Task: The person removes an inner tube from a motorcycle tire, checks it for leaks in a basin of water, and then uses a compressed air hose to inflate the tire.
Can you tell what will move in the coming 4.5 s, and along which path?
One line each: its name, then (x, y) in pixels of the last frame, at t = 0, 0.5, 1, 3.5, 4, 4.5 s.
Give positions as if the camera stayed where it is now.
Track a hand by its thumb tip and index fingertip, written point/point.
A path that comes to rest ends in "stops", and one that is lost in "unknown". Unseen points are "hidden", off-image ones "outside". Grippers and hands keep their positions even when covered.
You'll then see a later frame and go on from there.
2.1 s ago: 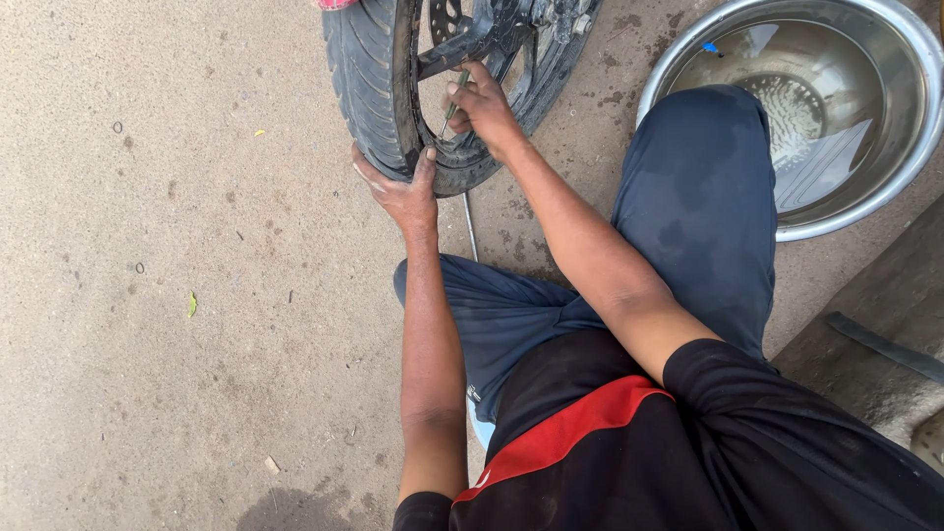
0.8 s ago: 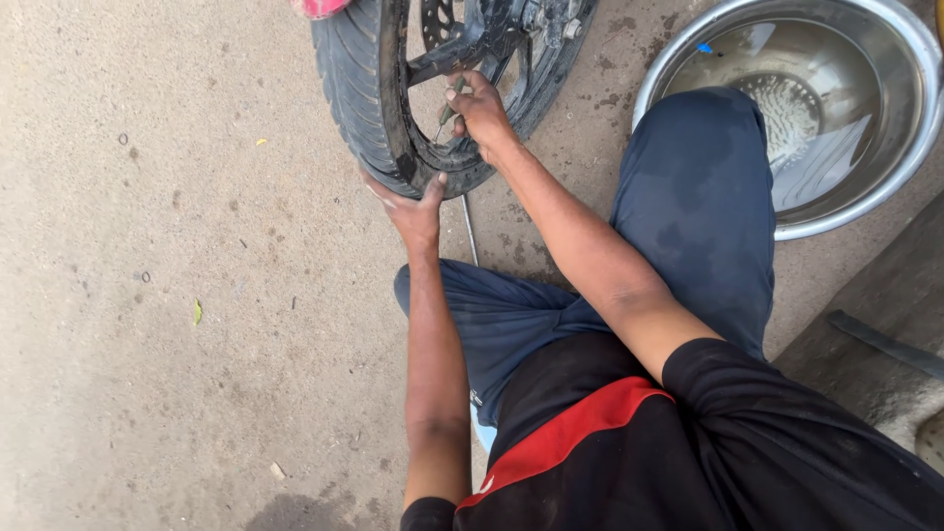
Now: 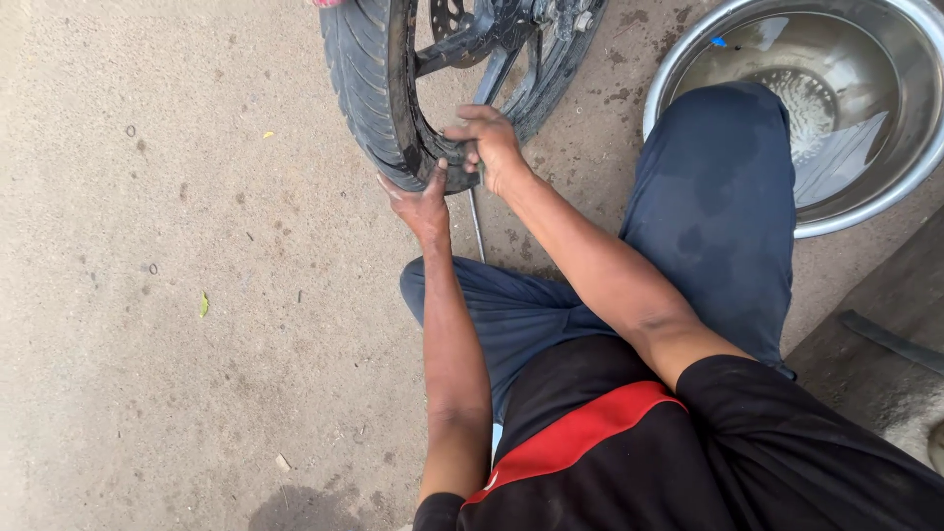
motorcycle front wheel with black tire: (443, 56) (440, 56) (482, 57) hidden hidden (553, 72)
small green-handled screwdriver tool: (479, 159) (481, 157) (510, 160) hidden hidden hidden
left hand: (443, 162)/(387, 159) (440, 159)/(386, 156) (469, 164)/(407, 157) unknown
right hand: (467, 129)/(460, 115) (462, 122)/(457, 110) (504, 118)/(500, 108) unknown

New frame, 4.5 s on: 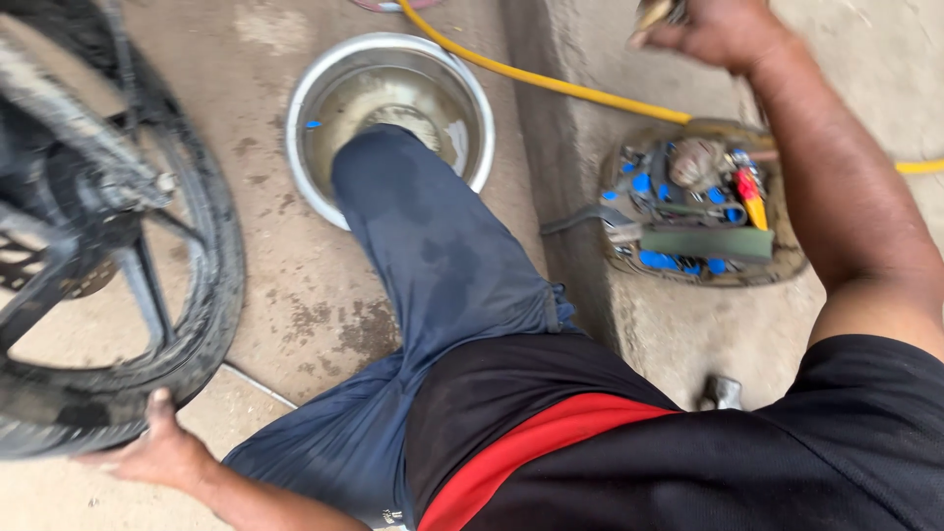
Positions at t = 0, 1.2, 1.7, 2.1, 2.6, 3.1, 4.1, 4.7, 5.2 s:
motorcycle front wheel with black tire: (103, 258) (161, 333) (137, 339) (127, 294) (131, 294) (132, 300) (123, 299) (115, 300) (108, 302)
yellow air hose with brass nozzle: (619, 102) (462, 402) (424, 389) (529, 191) (489, 203) (493, 203) (492, 212) (478, 208) (496, 209)
left hand: (168, 402)/(67, 438) (194, 383)/(120, 425) (199, 409)/(131, 442) (82, 386)/(109, 350) (122, 362)/(137, 341) (125, 364)/(138, 344) (101, 369)/(125, 348) (107, 370)/(107, 357) (116, 365)/(134, 340)
right hand: (636, 47)/(651, 19) (372, 413)/(367, 429) (302, 428)/(325, 433) (188, 328)/(191, 315) (184, 350)/(186, 338) (182, 352)/(188, 339) (163, 319)/(173, 324) (152, 321)/(163, 328) (182, 340)/(192, 329)

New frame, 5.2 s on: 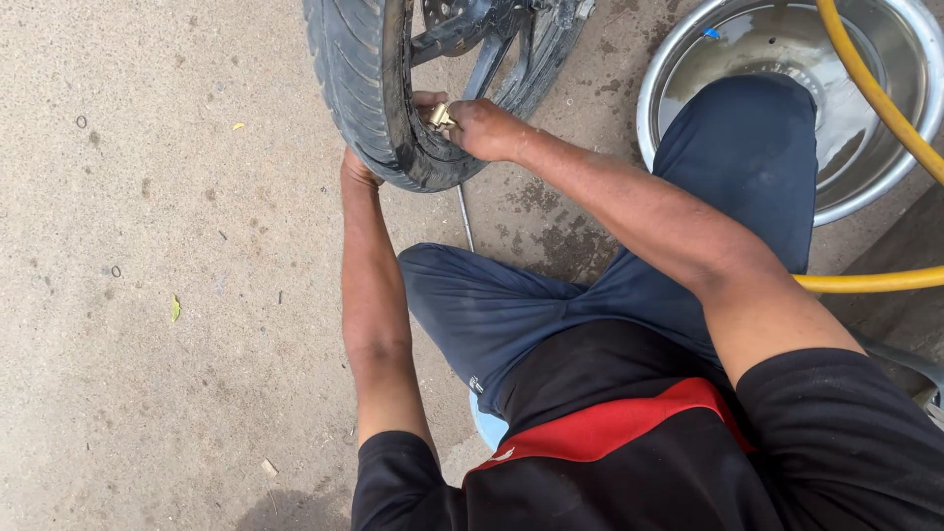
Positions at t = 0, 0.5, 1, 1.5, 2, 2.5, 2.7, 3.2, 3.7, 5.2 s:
motorcycle front wheel with black tire: (431, 52) (429, 44) (428, 39) (423, 42) (431, 32) (436, 39) (435, 46) stops
yellow air hose with brass nozzle: (855, 283) (839, 276) (837, 277) (852, 269) (853, 274) (847, 278) (850, 285) (837, 275) (851, 285) (849, 283)
left hand: (395, 114)/(417, 102) (388, 104)/(403, 87) (381, 104)/(398, 93) (370, 103)/(381, 94) (355, 97)/(369, 87) (367, 108)/(391, 88) (388, 100)/(411, 81) (383, 110)/(392, 97) (381, 105)/(397, 99) (372, 107)/(387, 98)
right hand: (446, 135)/(455, 129) (442, 132)/(454, 127) (451, 113)/(447, 120) (451, 90)/(447, 105) (463, 78)/(453, 114) (451, 121)/(454, 125) (445, 128)/(455, 122) (441, 139)/(447, 131) (449, 139)/(453, 136) (439, 139)/(444, 140)

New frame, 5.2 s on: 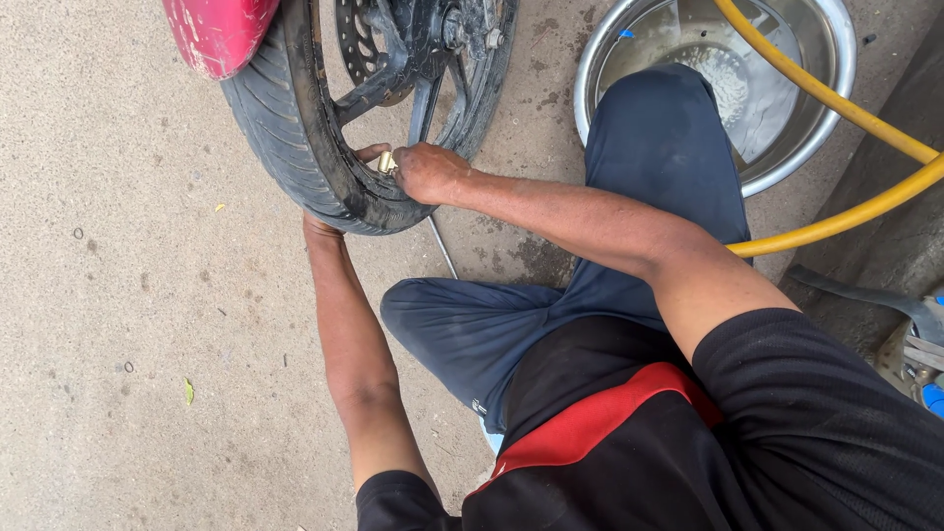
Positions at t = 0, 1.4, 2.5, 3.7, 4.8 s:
yellow air hose with brass nozzle: (833, 226) (809, 243) (815, 244) (823, 242) (810, 250)
left hand: (334, 159)/(348, 147) (355, 154)/(382, 141) (354, 167)/(370, 156) (353, 167)/(370, 162) (353, 168)/(363, 157)
right hand: (400, 174)/(407, 174) (418, 164)/(423, 164) (426, 180)/(429, 175) (420, 179)/(426, 175) (423, 156)/(432, 160)

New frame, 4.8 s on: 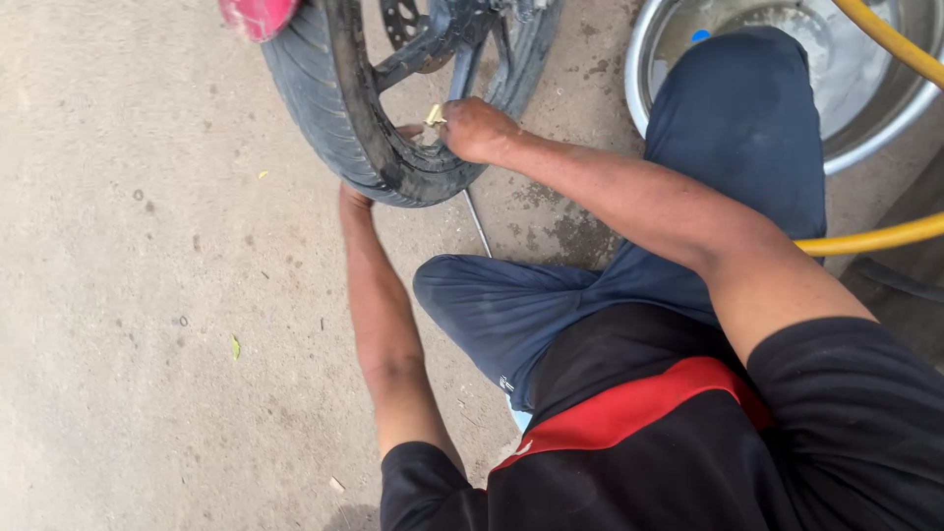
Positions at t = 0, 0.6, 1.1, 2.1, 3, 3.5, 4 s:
motorcycle front wheel with black tire: (406, 65) (428, 55) (425, 65) stops
yellow air hose with brass nozzle: (863, 242) (876, 259) (874, 241) stops
left hand: (375, 138)/(385, 126) (384, 113)/(417, 101) (381, 136)/(405, 128) (384, 136)/(400, 126) (364, 128)/(380, 106) (355, 128)/(374, 99) (349, 126)/(373, 92)
right hand: (445, 127)/(455, 131) (467, 136)/(467, 139) (456, 153)/(452, 146) (453, 154)/(454, 148) stops

